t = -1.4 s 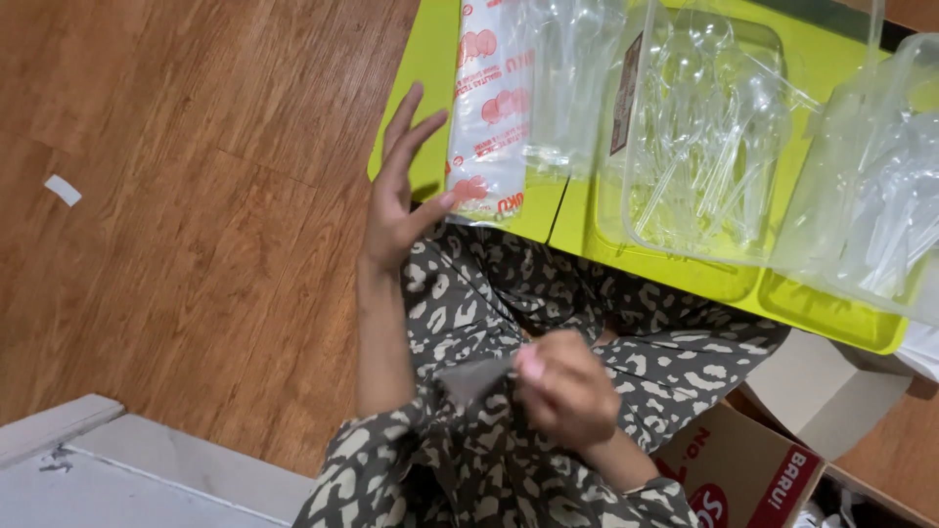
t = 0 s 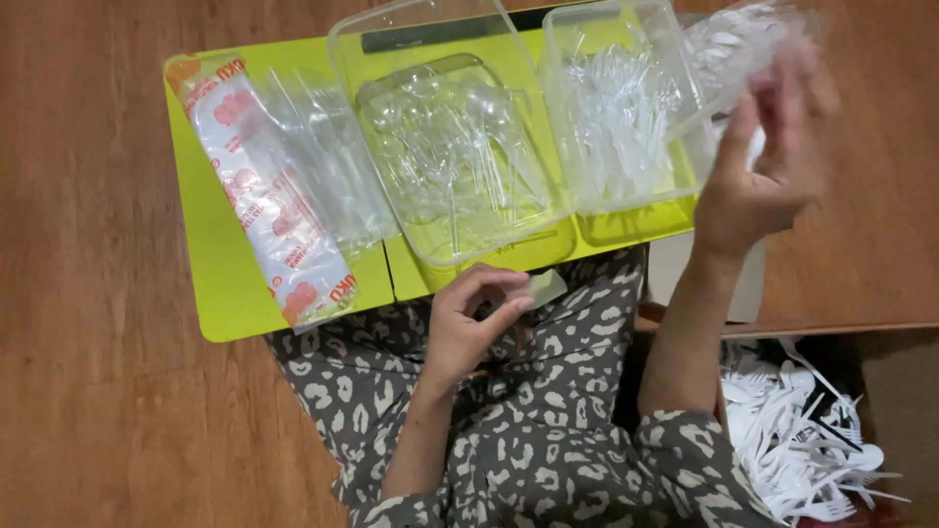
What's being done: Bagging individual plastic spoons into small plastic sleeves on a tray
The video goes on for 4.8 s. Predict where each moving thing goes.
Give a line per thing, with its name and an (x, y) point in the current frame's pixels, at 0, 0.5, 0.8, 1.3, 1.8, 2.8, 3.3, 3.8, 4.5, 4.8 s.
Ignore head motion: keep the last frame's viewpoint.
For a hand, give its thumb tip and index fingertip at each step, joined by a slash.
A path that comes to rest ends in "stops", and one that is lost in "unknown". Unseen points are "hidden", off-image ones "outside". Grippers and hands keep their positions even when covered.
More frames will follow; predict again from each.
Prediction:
small clear plastic sleeve: (537, 290) (529, 299) (528, 303) (501, 312) (493, 314) (493, 301) (493, 304) (505, 306) (498, 305) (497, 331)
clear plastic fork: (726, 106) (672, 233) (645, 245) (506, 302) (497, 305) (506, 290) (511, 293) (517, 296) hidden hidden
clear plastic spoon: hidden hidden hidden hidden hidden (662, 203) (609, 223) (594, 228) hidden hidden
left hand: (529, 307)/(523, 281) (530, 315)/(523, 283) (530, 318)/(522, 284) (510, 298)/(508, 275) (498, 302)/(498, 279) (498, 299)/(497, 275) (515, 304)/(512, 272) (511, 300)/(509, 280) (504, 289)/(498, 260) (517, 290)/(510, 257)
right hand: (745, 94)/(789, 54) (708, 227)/(750, 182) (669, 247)/(698, 213) (567, 244)/(551, 188) (529, 84)/(510, 58) (558, 274)/(563, 260) (525, 290)/(517, 274) (658, 205)/(676, 165) (518, 271)/(515, 261) (516, 296)/(504, 283)

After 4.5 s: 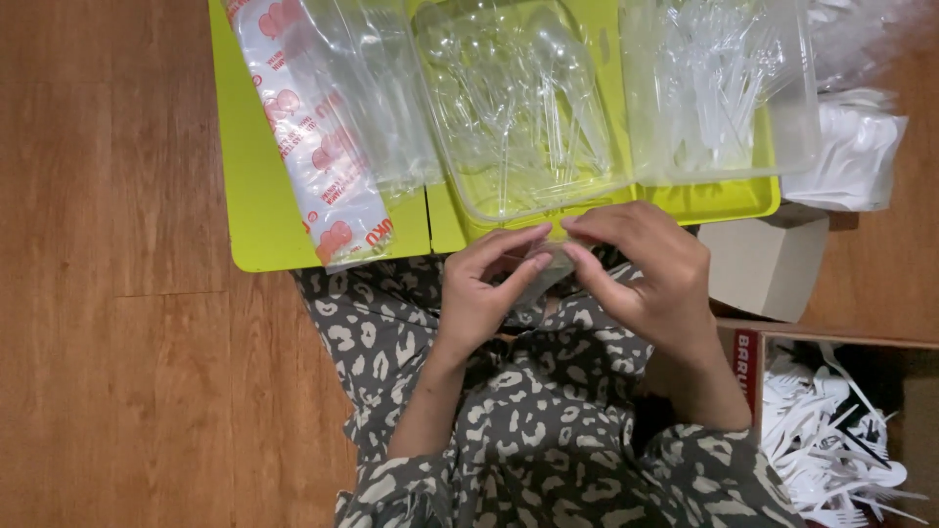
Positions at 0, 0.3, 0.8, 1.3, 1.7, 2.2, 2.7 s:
small clear plastic sleeve: (540, 276) (534, 302) (546, 286) (570, 271) (563, 267) (477, 268) (422, 197)
left hand: (546, 259)/(544, 227) (561, 262)/(558, 225) (569, 286)/(549, 202) (563, 304)/(548, 291) (556, 328)/(565, 288) (490, 340)/(494, 279) (428, 303)/(437, 281)
right hand: (570, 241)/(570, 230) (561, 268)/(551, 253) (600, 255)/(569, 235) (625, 262)/(597, 227) (605, 271)/(581, 212) (507, 247)/(462, 207) (458, 99)/(416, 43)

